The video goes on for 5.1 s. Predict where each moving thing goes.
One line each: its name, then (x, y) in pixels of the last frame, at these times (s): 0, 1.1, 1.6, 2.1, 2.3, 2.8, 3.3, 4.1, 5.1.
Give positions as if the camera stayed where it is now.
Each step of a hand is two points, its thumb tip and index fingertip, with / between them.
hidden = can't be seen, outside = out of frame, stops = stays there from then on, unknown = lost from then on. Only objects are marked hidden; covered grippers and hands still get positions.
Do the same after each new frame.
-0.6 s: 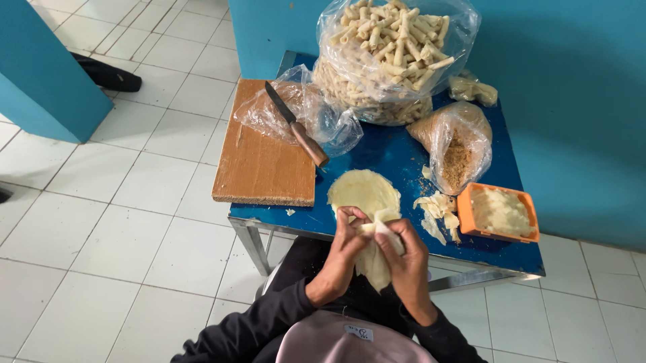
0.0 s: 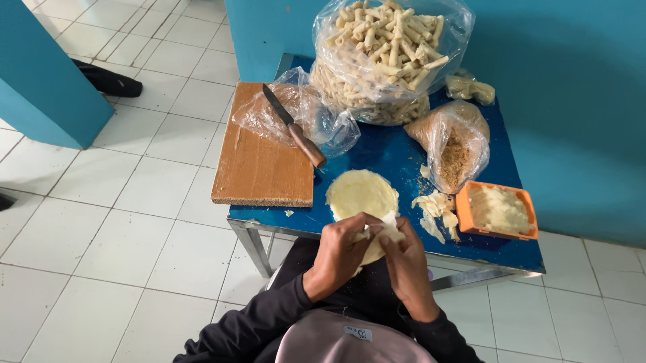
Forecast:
thin pastry wrapper sheet: (371, 242) (306, 212) (267, 197) (368, 193) (373, 204) hidden hidden hidden hidden
thin pastry wrapper sheet: (389, 232) (399, 219) (365, 198) hidden hidden hidden hidden hidden hidden
left hand: (375, 231)/(375, 226) (277, 189)/(283, 188) (250, 173)/(255, 171) (365, 173)/(369, 177) (370, 181)/(365, 176) (353, 192)/(343, 178) (358, 191)/(357, 176) (354, 182)/(353, 174) (365, 181)/(365, 160)
right hand: (386, 237)/(385, 228) (445, 207)/(431, 201) (358, 219)/(350, 205) (391, 207)/(382, 187) (383, 197)/(388, 193) (382, 190)/(384, 174) (378, 186)/(378, 182) (381, 183)/(382, 171) (367, 183)/(367, 164)

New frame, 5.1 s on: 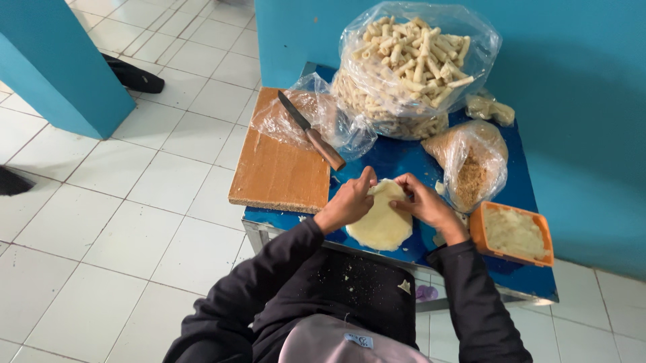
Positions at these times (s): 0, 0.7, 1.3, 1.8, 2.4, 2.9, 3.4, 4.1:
stack of round pastry wrappers: (380, 216) (307, 168) (295, 181) (328, 182) stops
knife with wooden handle: (309, 129) (309, 129) (332, 144) (334, 123) (346, 187) (348, 187) (365, 198) (417, 206)
wooden cutting board: (286, 151) (286, 151) (286, 157) (312, 160) stops
left hand: (377, 194)/(378, 173) (298, 148)/(284, 120) (287, 159)/(262, 116) (290, 167)/(261, 134) (312, 121)/(318, 114) (330, 193)/(343, 163) (330, 189)/(339, 161) (335, 166)/(326, 133)
right hand: (379, 197)/(380, 177) (319, 128)/(327, 97) (340, 172)/(344, 155) (334, 132)/(341, 107) (369, 206)/(374, 192) (366, 212)/(373, 195) (390, 227)/(393, 207) (439, 241)/(449, 215)

